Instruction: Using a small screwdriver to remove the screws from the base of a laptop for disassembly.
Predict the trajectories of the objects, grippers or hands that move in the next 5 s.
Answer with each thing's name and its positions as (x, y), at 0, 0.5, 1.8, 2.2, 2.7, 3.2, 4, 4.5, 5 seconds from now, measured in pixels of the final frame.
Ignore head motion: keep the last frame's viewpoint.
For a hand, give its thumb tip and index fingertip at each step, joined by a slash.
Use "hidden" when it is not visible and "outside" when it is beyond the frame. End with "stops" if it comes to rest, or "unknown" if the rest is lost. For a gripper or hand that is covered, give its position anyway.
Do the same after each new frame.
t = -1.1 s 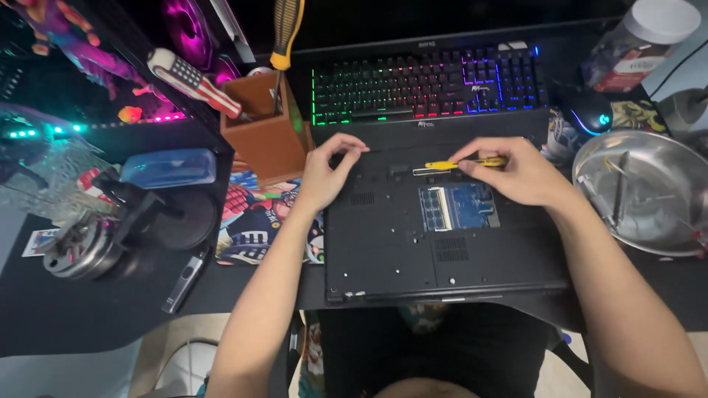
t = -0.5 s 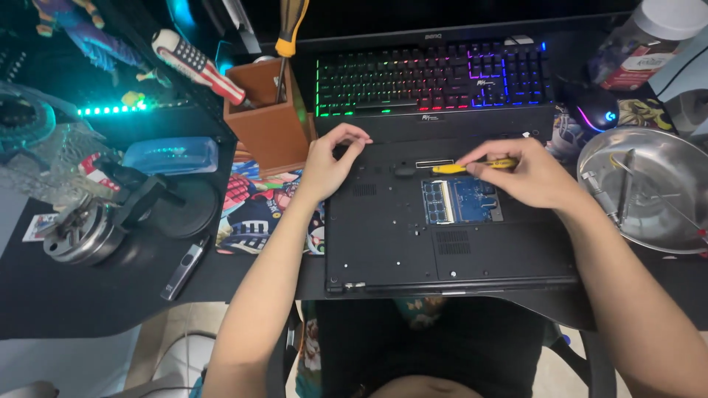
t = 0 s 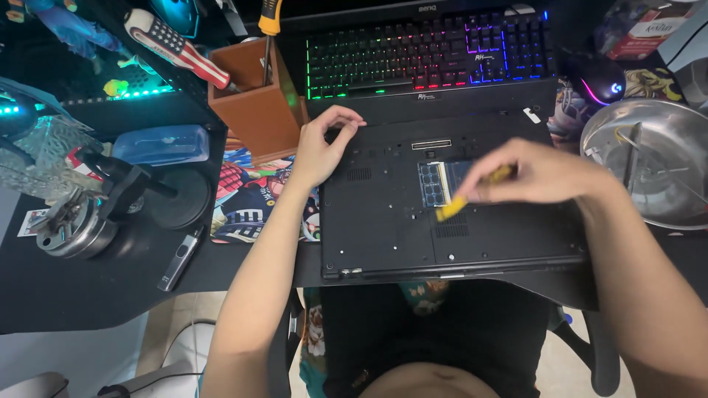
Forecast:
small yellow-handled brush: (459, 202) (463, 201) (459, 146) (460, 141) (462, 151) (468, 208) (469, 203) (454, 226) (444, 235)
right hand: (470, 190)/(453, 189) (482, 201)/(463, 201) (474, 151)/(463, 146) (475, 147)/(464, 142) (484, 152)/(471, 146) (487, 209)/(467, 209) (484, 188)/(467, 187) (469, 225)/(452, 227) (453, 228)/(437, 229)

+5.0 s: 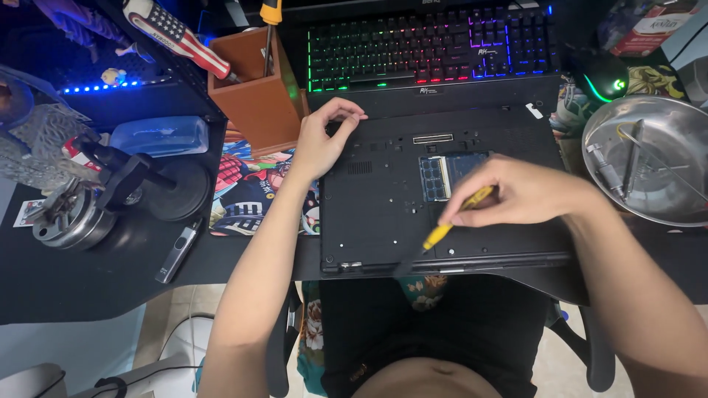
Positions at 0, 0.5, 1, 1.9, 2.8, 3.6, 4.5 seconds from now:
small yellow-handled brush: (445, 228) (442, 192) (418, 228) (399, 230) (432, 188) (450, 163) (464, 161)
right hand: (453, 221)/(437, 221) (456, 188)/(440, 184) (430, 230)/(416, 233) (413, 228)/(401, 235) (447, 177)/(435, 177) (465, 156)/(454, 155) (477, 152)/(464, 154)

